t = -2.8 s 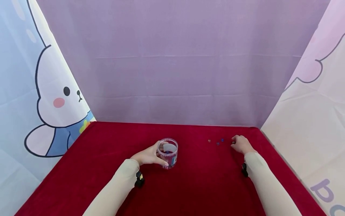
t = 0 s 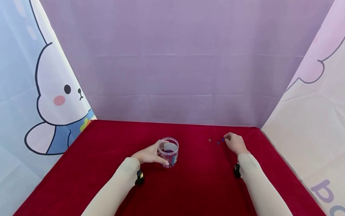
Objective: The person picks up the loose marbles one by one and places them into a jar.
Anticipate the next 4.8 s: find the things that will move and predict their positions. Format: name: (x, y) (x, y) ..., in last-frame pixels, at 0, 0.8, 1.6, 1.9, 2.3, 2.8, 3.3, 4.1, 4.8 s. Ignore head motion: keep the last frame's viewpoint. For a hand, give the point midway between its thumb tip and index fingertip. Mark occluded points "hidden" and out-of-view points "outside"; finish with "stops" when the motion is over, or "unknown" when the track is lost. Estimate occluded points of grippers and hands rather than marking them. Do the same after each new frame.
small dark glass marble: (225, 138) (214, 135) (200, 134) (194, 135) (186, 138) (177, 142) hidden hidden hidden
right hand: (224, 139) (212, 136) (198, 135) (192, 137) (184, 140) (175, 143) (172, 145) (179, 142) (191, 142)

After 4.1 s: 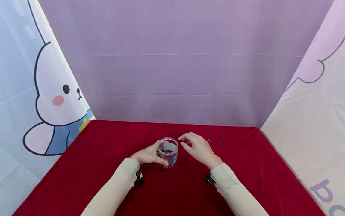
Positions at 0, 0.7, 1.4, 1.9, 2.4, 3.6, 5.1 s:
teal glass marble: (218, 143) (218, 143) hidden hidden hidden (218, 144) (208, 137)
right hand: (179, 143) (190, 143) (201, 143) (210, 141) (215, 141) (217, 146) (207, 138)

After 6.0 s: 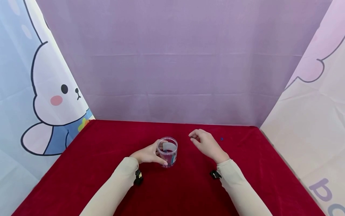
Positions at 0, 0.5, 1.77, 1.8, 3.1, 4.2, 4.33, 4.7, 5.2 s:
teal glass marble: (191, 137) (181, 141) hidden hidden hidden hidden hidden hidden hidden
right hand: (189, 139) (179, 142) (171, 146) (171, 146) (185, 141) (207, 140) stops

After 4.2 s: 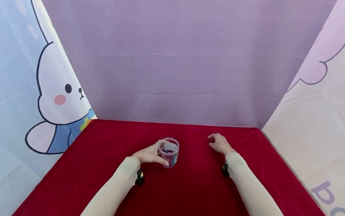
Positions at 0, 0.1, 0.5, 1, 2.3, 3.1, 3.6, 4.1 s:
amber-green glass marble: (210, 140) (210, 140) (210, 140) (210, 142) (208, 141) (200, 140) (192, 139) (182, 141)
right hand: (208, 141) (209, 141) (208, 142) (209, 143) (207, 142) (199, 142) (191, 141) (181, 142)

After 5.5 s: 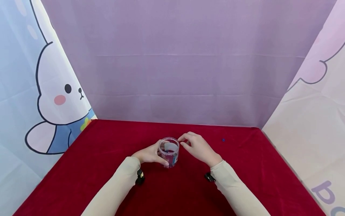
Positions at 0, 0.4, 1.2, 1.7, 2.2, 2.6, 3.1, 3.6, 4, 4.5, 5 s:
right hand: (179, 144) (187, 143) (206, 142) (217, 140) (222, 141) (221, 140) (221, 140) (222, 142) (221, 142) (221, 142) (218, 142)

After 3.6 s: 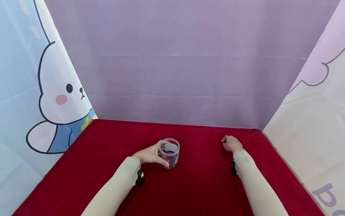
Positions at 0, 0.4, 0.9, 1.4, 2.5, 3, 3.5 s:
blue glass marble: (224, 142) (222, 142) (222, 142) (220, 142) (201, 139) (192, 139) (185, 141)
right hand: (223, 143) (222, 144) (222, 144) (219, 144) (200, 140) (190, 141) (183, 143)

